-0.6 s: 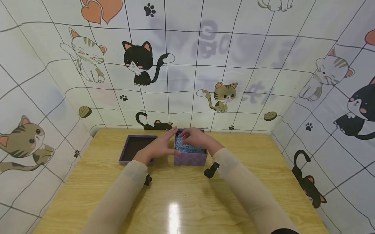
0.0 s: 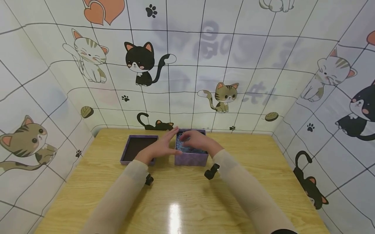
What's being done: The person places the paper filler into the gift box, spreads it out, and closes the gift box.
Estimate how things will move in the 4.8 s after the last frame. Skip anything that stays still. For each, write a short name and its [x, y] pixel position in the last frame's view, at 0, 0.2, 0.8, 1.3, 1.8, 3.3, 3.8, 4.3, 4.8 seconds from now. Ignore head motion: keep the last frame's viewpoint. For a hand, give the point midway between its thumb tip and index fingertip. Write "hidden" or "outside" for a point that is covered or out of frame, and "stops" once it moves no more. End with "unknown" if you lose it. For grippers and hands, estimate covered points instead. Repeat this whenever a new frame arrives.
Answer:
purple gift box lid with bow: [138, 148] [138, 148] [142, 149] [142, 149] [141, 149] [162, 137] [178, 137] [183, 138] [188, 140]
blue shredded paper filler: [187, 146] [190, 145] [198, 143] stops
left hand: [183, 140] [180, 137] [146, 140] [134, 147] [132, 151] [150, 142] [163, 143] [170, 143] [173, 144]
right hand: [183, 142] [184, 138] [159, 147] [154, 152] [152, 152] [178, 140] [195, 141] [202, 145] [208, 143]

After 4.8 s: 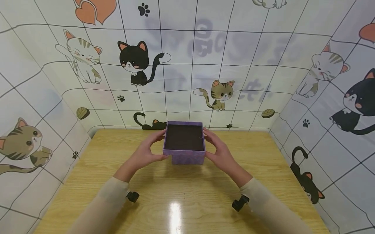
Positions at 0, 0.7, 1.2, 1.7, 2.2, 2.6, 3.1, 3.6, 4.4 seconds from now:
purple gift box lid with bow: [185, 138] [191, 140] [192, 133] [191, 135] [190, 137] [191, 137] [192, 138] [189, 135] [188, 138]
left hand: [169, 143] [173, 140] [174, 136] [174, 133] [175, 136] [176, 140] stops
right hand: [205, 142] [208, 139] [209, 137] [210, 132] [209, 134] [208, 141] [208, 141] [205, 139] [203, 141]

